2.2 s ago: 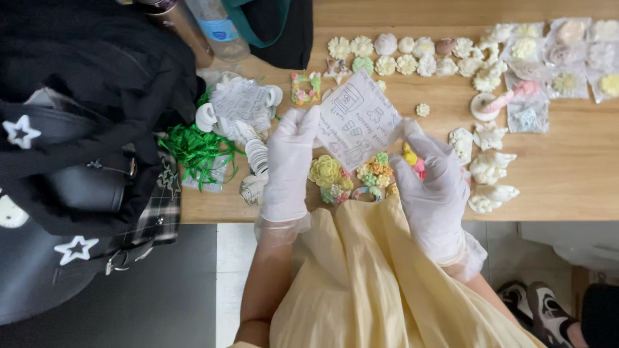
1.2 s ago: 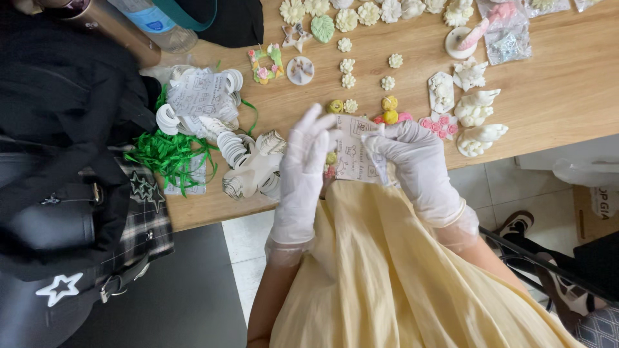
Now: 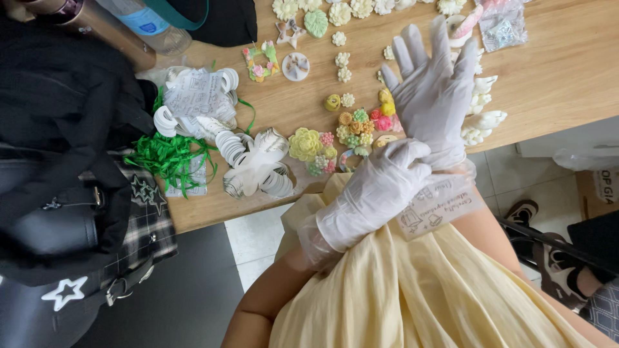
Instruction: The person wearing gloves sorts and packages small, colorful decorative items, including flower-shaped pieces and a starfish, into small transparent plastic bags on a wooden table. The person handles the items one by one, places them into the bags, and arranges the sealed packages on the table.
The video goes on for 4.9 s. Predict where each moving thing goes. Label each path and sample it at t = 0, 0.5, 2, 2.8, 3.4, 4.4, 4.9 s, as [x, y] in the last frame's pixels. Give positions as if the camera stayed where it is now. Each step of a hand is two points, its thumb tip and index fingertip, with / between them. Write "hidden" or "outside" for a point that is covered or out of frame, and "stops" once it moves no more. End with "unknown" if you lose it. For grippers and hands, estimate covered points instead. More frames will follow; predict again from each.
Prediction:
clear printed plastic bag: [437, 203] [454, 232] [381, 121] [381, 131] [353, 143] [347, 106] [357, 143]
left hand: [427, 174]/[426, 155] [437, 206]/[436, 196] [366, 117]/[357, 110] [379, 132]/[370, 119] [353, 143]/[344, 135] [346, 127]/[354, 129] [352, 148]/[360, 149]
right hand: [479, 45]/[435, 14] [479, 47]/outside [395, 124]/[393, 107] [393, 136]/[386, 122] [382, 138]/[381, 131] [355, 160]/[350, 131] [368, 150]/[359, 136]

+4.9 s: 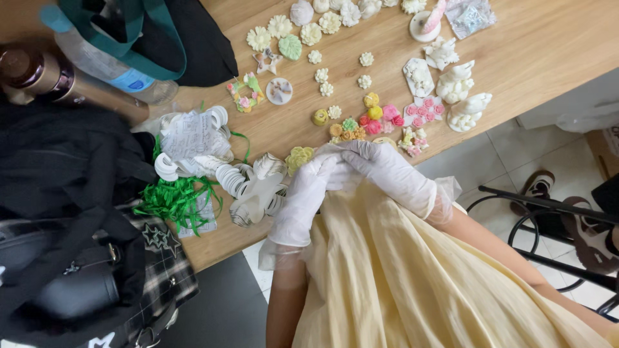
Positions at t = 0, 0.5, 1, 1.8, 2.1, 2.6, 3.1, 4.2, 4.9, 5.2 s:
clear printed plastic bag: [336, 155] [354, 162] [384, 158] [362, 153] [356, 157] [361, 123] [384, 89] [374, 103] [375, 106] [379, 104]
small cream flower piece: [366, 59] [366, 59] [366, 59] [366, 59] [371, 64] [382, 46] [380, 67] [376, 98] stops
left hand: [333, 159]/[342, 158] [359, 165]/[351, 178] [403, 185]/[373, 113] [390, 160]/[342, 119] [388, 167]/[331, 132] [386, 135]/[332, 82] [395, 114]/[375, 36] [362, 109]/[358, 99] [382, 116]/[378, 103] [386, 115]/[383, 93]
right hand: [344, 161]/[334, 148] [356, 166]/[343, 153] [381, 158]/[367, 156] [394, 66]/[391, 38] [380, 73]/[375, 49] [393, 56]/[389, 29] [400, 86]/[391, 57] [405, 117]/[378, 85] [407, 108]/[381, 82] [407, 106]/[391, 91]

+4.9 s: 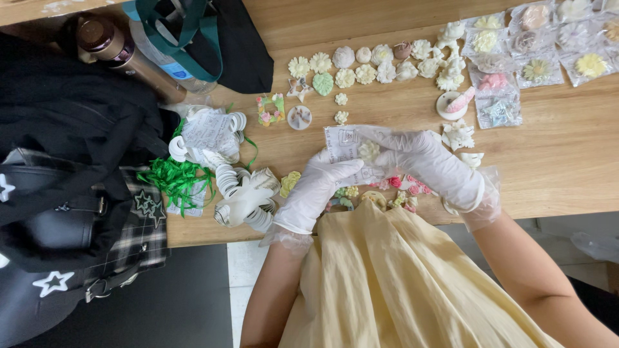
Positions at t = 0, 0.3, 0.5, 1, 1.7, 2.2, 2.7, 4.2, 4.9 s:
clear printed plastic bag: [356, 155] [360, 154] [361, 154] [365, 156] [374, 156] [393, 175] [385, 151] [385, 186] [467, 160]
small cream flower piece: [368, 150] [371, 150] [372, 150] [368, 159] [361, 168] [373, 170] [385, 172] [386, 197] [487, 172]
left hand: [359, 165]/[362, 153] [362, 165]/[368, 146] [362, 165]/[367, 147] [369, 174]/[373, 150] [370, 177]/[368, 156] [377, 189]/[360, 131] [377, 155]/[376, 146] [379, 171]/[389, 165] [443, 150]/[444, 146]
right hand: [380, 165]/[366, 136] [382, 164]/[374, 146] [380, 166]/[375, 154] [385, 166]/[370, 146] [392, 167]/[375, 151] [409, 175]/[387, 166] [427, 147]/[427, 97] [425, 169]/[432, 153] [515, 172]/[505, 157]

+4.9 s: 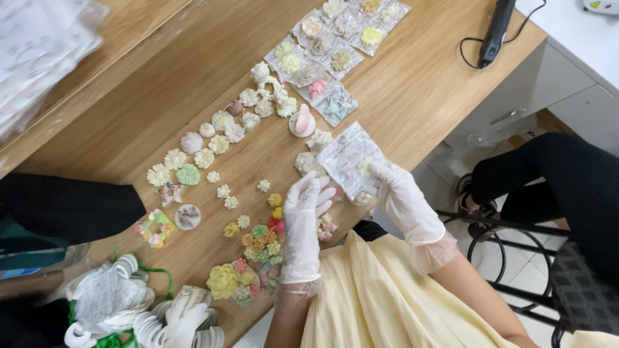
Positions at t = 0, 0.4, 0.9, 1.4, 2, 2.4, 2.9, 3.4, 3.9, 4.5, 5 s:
clear printed plastic bag: [352, 162] [392, 100] [375, 83] [366, 78] [370, 76] stops
small cream flower piece: [367, 168] [400, 106] [379, 87] [367, 80] [372, 74] stops
clear printed plastic bag: [104, 295] [104, 295] [104, 295] [104, 295] [104, 295] [104, 295] [104, 295] [94, 316] [193, 280] [248, 275] [267, 278]
left hand: [313, 186]/[315, 178] [353, 187]/[355, 181] [364, 189]/[363, 184] [369, 184]/[369, 180] [372, 185]/[370, 179] [350, 211]/[340, 205] [217, 301]/[189, 305] [103, 333]/[74, 336] [141, 313]/[144, 319] [236, 307]/[216, 270] [248, 315]/[215, 276]
right hand: [375, 166]/[364, 155] [412, 96]/[405, 92] [390, 74]/[386, 74] [375, 68]/[373, 66] [389, 57]/[383, 74] [412, 99]/[401, 104] [325, 169]/[318, 166] [289, 235]/[282, 237] [214, 327]/[199, 308] [215, 291]/[213, 281] [252, 267]/[255, 268]

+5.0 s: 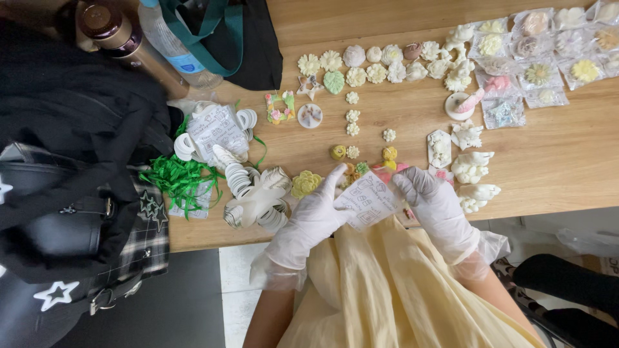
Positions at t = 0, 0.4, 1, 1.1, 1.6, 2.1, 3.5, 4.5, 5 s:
clear printed plastic bag: [369, 200] [371, 199] [378, 170] [375, 175] [372, 170] [391, 182] [374, 208] [338, 186] [352, 191]
small cream flower piece: [389, 135] [389, 135] [389, 135] [389, 135] [389, 135] [389, 135] [389, 135] [384, 134] [363, 167]
left hand: [355, 215]/[343, 167] [366, 189]/[364, 177] [390, 184]/[387, 186] [390, 189]/[388, 191] [393, 202]/[393, 193] [406, 228]/[390, 180] [371, 207]/[366, 167] [328, 184]/[318, 184] [337, 174]/[334, 168]
right hand: [399, 180]/[395, 183] [391, 180]/[397, 178] [402, 180]/[388, 175] [397, 183]/[385, 179] [389, 182]/[382, 171] [403, 183]/[398, 168] [381, 205]/[377, 201] [385, 131]/[391, 129] [375, 171]/[365, 165]

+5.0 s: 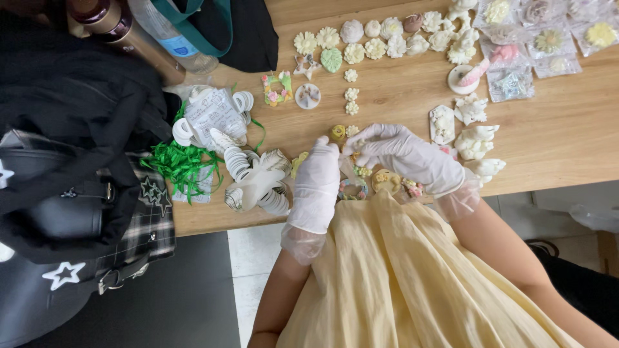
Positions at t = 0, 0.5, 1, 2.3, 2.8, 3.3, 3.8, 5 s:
clear printed plastic bag: [350, 172] [354, 180] [356, 183] [366, 159] [391, 173] [393, 144] [394, 169] [414, 173]
small cream flower piece: [358, 146] [357, 163] [357, 177] [364, 157] [383, 159] [403, 162] [405, 179] [423, 188]
left hand: [332, 153]/[329, 147] [337, 159]/[337, 148] [345, 169]/[349, 156] [352, 156]/[349, 146] [393, 176]/[387, 168] [399, 171]/[384, 137] [392, 160]/[387, 128] [412, 193]/[396, 117]
right hand: [369, 148]/[358, 143] [365, 172]/[354, 163] [358, 185]/[345, 169] [401, 109]/[391, 101] [396, 184]/[390, 160] [412, 154]/[414, 146] [405, 157]/[404, 132] [424, 147]/[416, 149]

